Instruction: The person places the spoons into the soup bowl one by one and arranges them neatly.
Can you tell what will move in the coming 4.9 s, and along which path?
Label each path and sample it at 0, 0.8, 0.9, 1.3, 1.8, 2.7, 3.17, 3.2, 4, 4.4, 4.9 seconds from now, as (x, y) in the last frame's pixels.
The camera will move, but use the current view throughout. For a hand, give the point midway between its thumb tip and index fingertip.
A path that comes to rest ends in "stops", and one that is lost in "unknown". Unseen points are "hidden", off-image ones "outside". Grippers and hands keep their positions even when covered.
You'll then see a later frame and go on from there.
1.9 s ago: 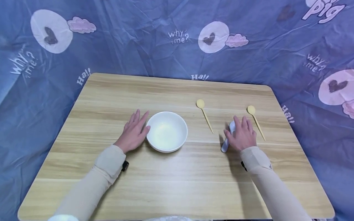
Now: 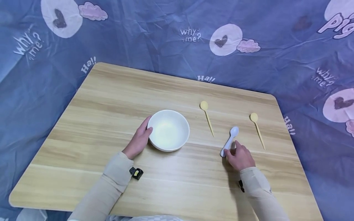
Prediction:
pale blue spoon: (230, 141) (226, 137) (227, 137) (235, 133) (226, 126) (209, 125) (200, 128) (199, 129) (181, 136) (176, 135) (176, 134)
right hand: (235, 147) (234, 146) (236, 144) (251, 135) (246, 125) (228, 123) (217, 126) (216, 126) (197, 133) (191, 133) (193, 132)

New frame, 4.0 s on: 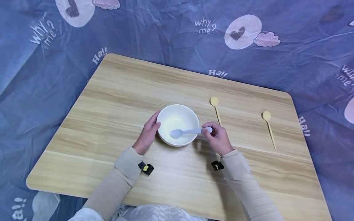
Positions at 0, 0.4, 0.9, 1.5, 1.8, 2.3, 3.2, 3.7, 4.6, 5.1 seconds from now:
pale blue spoon: (191, 131) (185, 130) stops
right hand: (206, 130) (201, 129) (202, 128) (219, 124) (227, 124) (230, 124) (226, 124) (226, 125) stops

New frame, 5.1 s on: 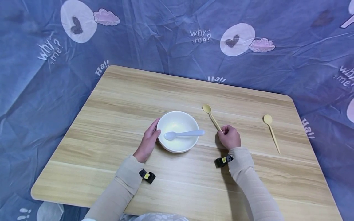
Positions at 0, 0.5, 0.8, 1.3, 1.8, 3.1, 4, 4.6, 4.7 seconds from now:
yellow long-handled spoon: (214, 120) (216, 119) (218, 118) (220, 118) (222, 117) (223, 118) (224, 118) stops
right hand: (225, 132) (227, 129) (230, 128) (233, 123) (235, 121) (235, 118) (236, 115) (237, 113) (238, 113)

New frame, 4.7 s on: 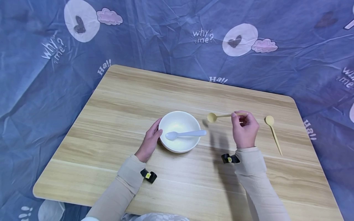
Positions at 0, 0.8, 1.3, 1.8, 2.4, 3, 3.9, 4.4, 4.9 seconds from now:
yellow long-handled spoon: (226, 115) (221, 116) (218, 118) (210, 122) (205, 125) (203, 124) (194, 125) (190, 126) (190, 127)
right hand: (240, 113) (237, 114) (232, 116) (224, 120) (220, 122) (216, 122) (207, 124) (204, 125) (207, 125)

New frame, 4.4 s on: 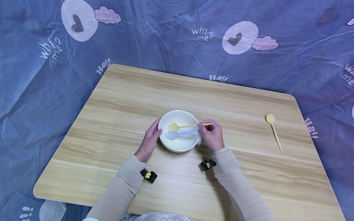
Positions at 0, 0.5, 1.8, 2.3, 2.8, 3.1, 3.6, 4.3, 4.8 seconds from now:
right hand: (203, 125) (206, 125) (226, 126) (233, 127) (243, 130) (253, 132) (269, 138) (285, 145) (287, 146)

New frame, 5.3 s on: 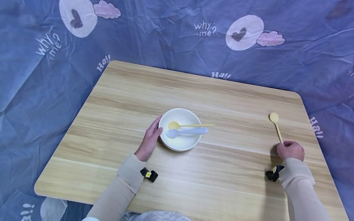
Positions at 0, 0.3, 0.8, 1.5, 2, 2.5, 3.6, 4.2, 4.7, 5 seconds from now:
yellow long-handled spoon: (278, 131) (278, 132) (276, 133) (275, 131) (275, 131) (277, 130) (278, 128) (273, 128) (268, 126) (264, 127)
right hand: (289, 147) (288, 147) (285, 147) (282, 147) (283, 145) (287, 144) (294, 137) (293, 133) (287, 130) (284, 128)

